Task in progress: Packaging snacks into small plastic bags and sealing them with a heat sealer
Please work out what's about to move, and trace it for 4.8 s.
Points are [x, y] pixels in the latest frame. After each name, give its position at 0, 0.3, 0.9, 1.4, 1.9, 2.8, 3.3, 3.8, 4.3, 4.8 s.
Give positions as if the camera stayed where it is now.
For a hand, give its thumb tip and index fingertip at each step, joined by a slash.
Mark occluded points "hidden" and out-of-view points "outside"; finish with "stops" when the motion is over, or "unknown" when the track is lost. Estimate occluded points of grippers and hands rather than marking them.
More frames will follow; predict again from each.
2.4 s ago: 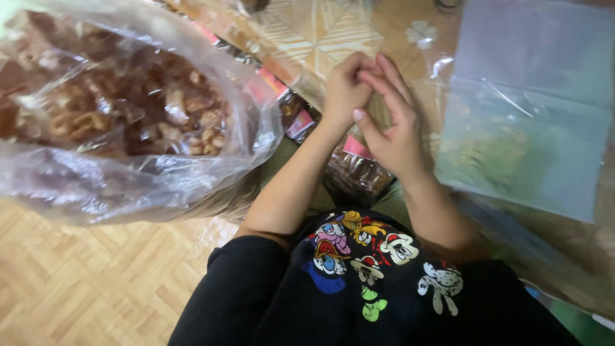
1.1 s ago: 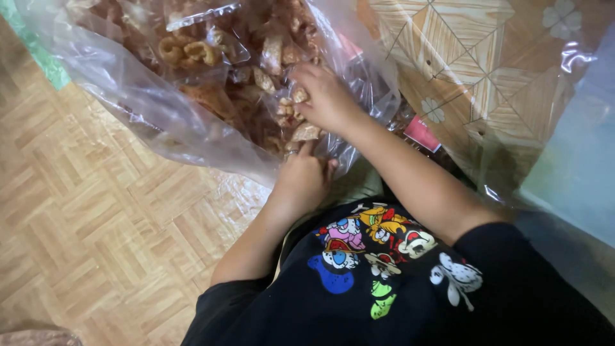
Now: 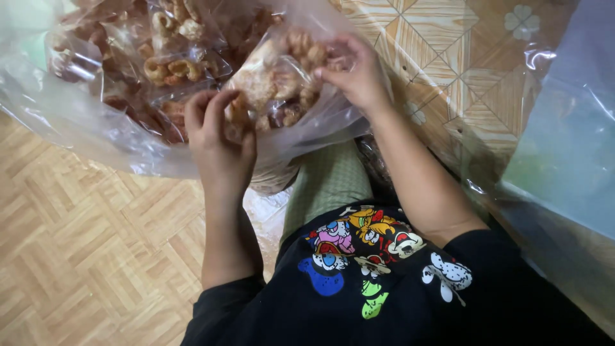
bunch of small pork rind packets: [277, 82] [291, 89] [315, 86] [314, 93] [316, 82] [331, 94] [430, 101] outside outside outside
clear plastic packaging bag: [495, 96] [495, 96] [495, 96] [495, 96] [495, 96] [495, 96] [495, 96] [495, 96] [517, 108] [512, 100]
left hand: [252, 125]/[240, 93] [264, 111]/[278, 102] [296, 112]/[283, 77] [291, 95]/[263, 56] [194, 60]/[198, 4] [246, 58]/[255, 39] [386, 88]/[386, 21] [486, 206]/[486, 203] [489, 145]/[532, 135] [504, 136]/[527, 110]
right hand: [317, 74]/[322, 42] [328, 88]/[333, 39] [324, 94]/[318, 66] [318, 106]/[312, 68] [333, 92]/[327, 55] [350, 106]/[335, 81] [417, 125]/[402, 95] outside outside outside

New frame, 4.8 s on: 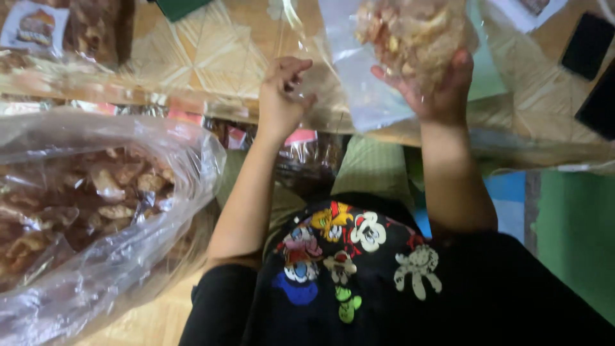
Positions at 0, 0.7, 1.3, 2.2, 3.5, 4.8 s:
bunch of small pork rind packets: [413, 40] [361, 80] [302, 29] [289, 29] outside outside
clear plastic packaging bag: [322, 58] [340, 73] [293, 63] [297, 68] [294, 56] [243, 78]
left hand: [320, 99]/[312, 71] [333, 109]/[336, 66] [304, 202]/[321, 182] [263, 117]/[238, 92] [268, 55]/[253, 30] [113, 188]/[92, 179]
right hand: [458, 61]/[418, 25] [334, 117]/[354, 68] [289, 50]/outside [270, 43]/outside [290, 145]/[264, 124] [137, 164]/[143, 165]

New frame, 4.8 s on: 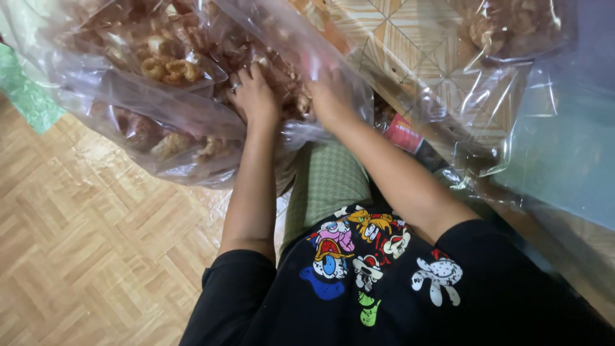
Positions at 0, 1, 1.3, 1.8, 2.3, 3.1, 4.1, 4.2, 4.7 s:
bunch of small pork rind packets: [283, 86] [275, 105] [293, 98] [294, 73] [292, 71] [306, 86] [356, 87] [380, 92] [572, 125]
left hand: [261, 82]/[253, 63] [251, 118]/[248, 92] [275, 114]/[286, 88] [276, 73]/[273, 56] [279, 81]/[277, 64] [165, 67]/[150, 65] [350, 94]/[338, 58] [376, 93]/[362, 48] [471, 151]/[480, 116]
right hand: [312, 82]/[310, 86] [363, 41]/[355, 42] [361, 50]/[350, 42] [343, 58]/[324, 60] [297, 94]/[308, 46] [325, 98]/[319, 82] [385, 123]/[371, 53] [401, 127]/[398, 58] [595, 158]/[592, 127]

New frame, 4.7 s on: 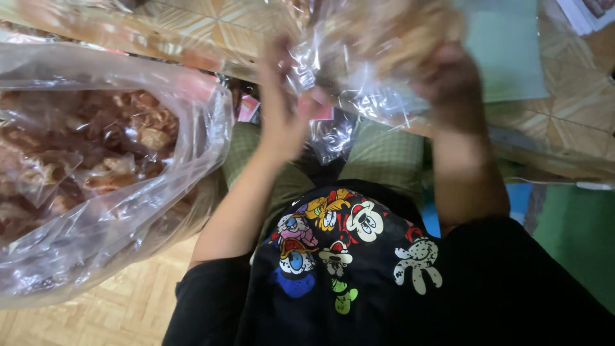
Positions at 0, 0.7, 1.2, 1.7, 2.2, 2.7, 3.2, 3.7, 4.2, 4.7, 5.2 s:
bunch of small pork rind packets: [399, 38] [432, 95] [382, 92] [356, 60] [348, 76] [326, 31] outside outside [249, 3] outside outside
clear plastic packaging bag: [332, 62] [331, 46] [332, 40] [331, 42] [334, 54] [329, 37] [306, 28] [300, 30] [303, 39] [318, 35] [308, 39]
left hand: [326, 111]/[314, 77] [351, 124]/[356, 108] [321, 96]/[364, 56] [367, 151]/[391, 110] [281, 15]/[293, 17] [274, 49]/[271, 36] [310, 129]/[310, 131] [319, 149]/[317, 151] [299, 125]/[296, 122] [293, 121]/[288, 114] [278, 106]/[269, 96]
right hand: [433, 56]/[414, 32] [495, 86]/[480, 86] [394, 109]/[399, 68] [365, 52]/[367, 34] [355, 118]/[347, 60] [318, 60]/[333, 6] [272, 15]/outside outside [250, 45]/[287, 7] [266, 2]/outside [296, 102]/[291, 69]

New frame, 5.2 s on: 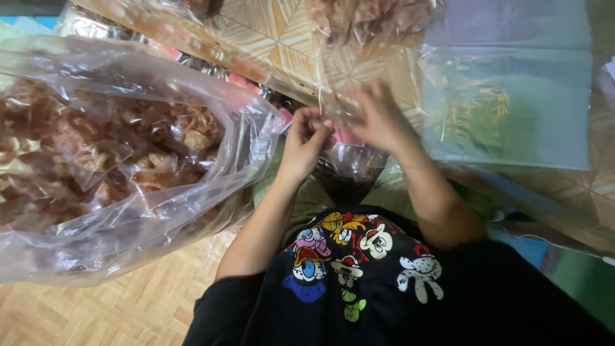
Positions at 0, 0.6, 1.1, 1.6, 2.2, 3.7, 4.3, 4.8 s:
bunch of small pork rind packets: hidden [187, 142] [187, 142] [179, 158] [221, 123] [212, 120] [212, 153] [216, 153]
left hand: [329, 125]/[321, 114] [257, 178]/[225, 161] [190, 178]/[144, 162] [134, 160]/[109, 153] [124, 175]/[112, 156] [130, 173]/[112, 151] [105, 126]/[158, 120] [139, 143]/[166, 127]
right hand: [343, 123]/[345, 92] [253, 200]/[217, 186] [223, 153]/[201, 117] [200, 164]/[185, 117] [222, 129]/[225, 105] [233, 111]/[214, 111] [245, 130]/[210, 120] [244, 135]/[220, 133]

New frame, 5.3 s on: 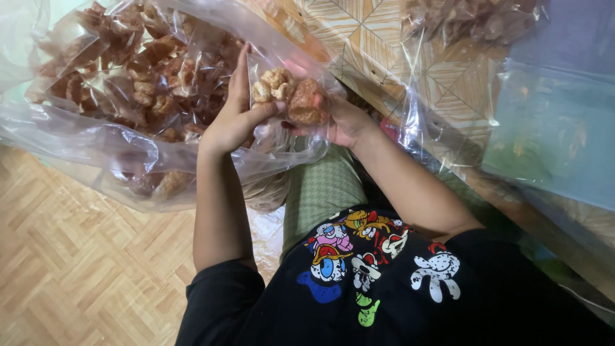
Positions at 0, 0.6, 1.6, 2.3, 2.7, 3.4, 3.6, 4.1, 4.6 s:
bunch of small pork rind packets: [288, 96] [343, 101] outside [527, 135] [524, 79] [526, 68] [522, 66] [512, 61] [499, 61]
clear plastic packaging bag: [456, 77] [456, 77] [467, 83] [506, 75] [511, 77] [468, 88] [465, 86] [472, 84] [473, 73]
left hand: [281, 111]/[252, 49] [313, 134]/[316, 83] [455, 167]/[465, 153] [485, 157]/[541, 130] [430, 175]/[488, 159] [389, 102]/[385, 74] [385, 102]/[383, 76] [418, 94]/[438, 64] [455, 80]/[451, 54]
right hand: [316, 100]/[292, 94] [338, 143]/[326, 88] [587, 147]/outside [476, 151]/[517, 125] [465, 92]/[536, 73] [473, 82]/[544, 68] [472, 79]/[545, 65] [462, 76]/[535, 63] [459, 115]/[533, 75]

